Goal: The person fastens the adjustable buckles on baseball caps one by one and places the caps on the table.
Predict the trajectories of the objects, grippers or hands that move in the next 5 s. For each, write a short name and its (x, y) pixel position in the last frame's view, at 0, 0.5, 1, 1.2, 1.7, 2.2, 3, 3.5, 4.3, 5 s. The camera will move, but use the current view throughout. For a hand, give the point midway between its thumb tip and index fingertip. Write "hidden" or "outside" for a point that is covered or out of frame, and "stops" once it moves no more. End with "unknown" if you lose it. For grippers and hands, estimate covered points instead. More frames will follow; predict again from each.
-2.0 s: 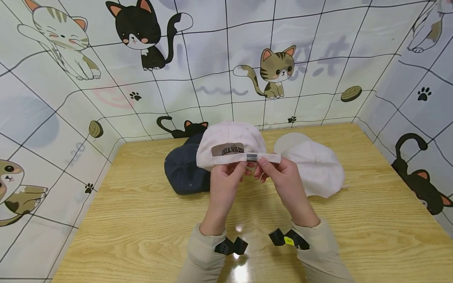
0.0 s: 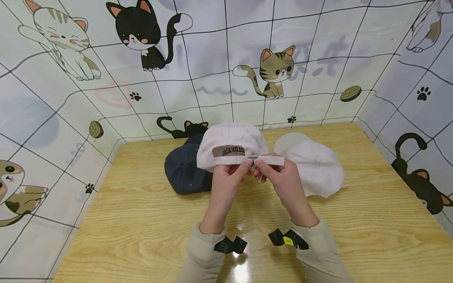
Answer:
pale pink baseball cap: (232, 142) (232, 142) (232, 142) (231, 143) (230, 142) (229, 141) (235, 145) (241, 143) (241, 154) (242, 161)
left hand: (252, 161) (251, 161) (251, 161) (251, 161) (248, 159) (245, 157) (241, 156) (212, 146) (215, 153) (221, 159)
right hand: (259, 164) (258, 164) (259, 166) (258, 166) (268, 161) (258, 160) (269, 152) (279, 151) (274, 156) (275, 156)

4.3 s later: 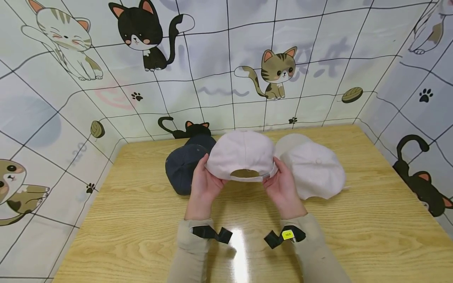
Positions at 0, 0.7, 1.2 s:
pale pink baseball cap: (242, 155) (243, 162) (242, 165)

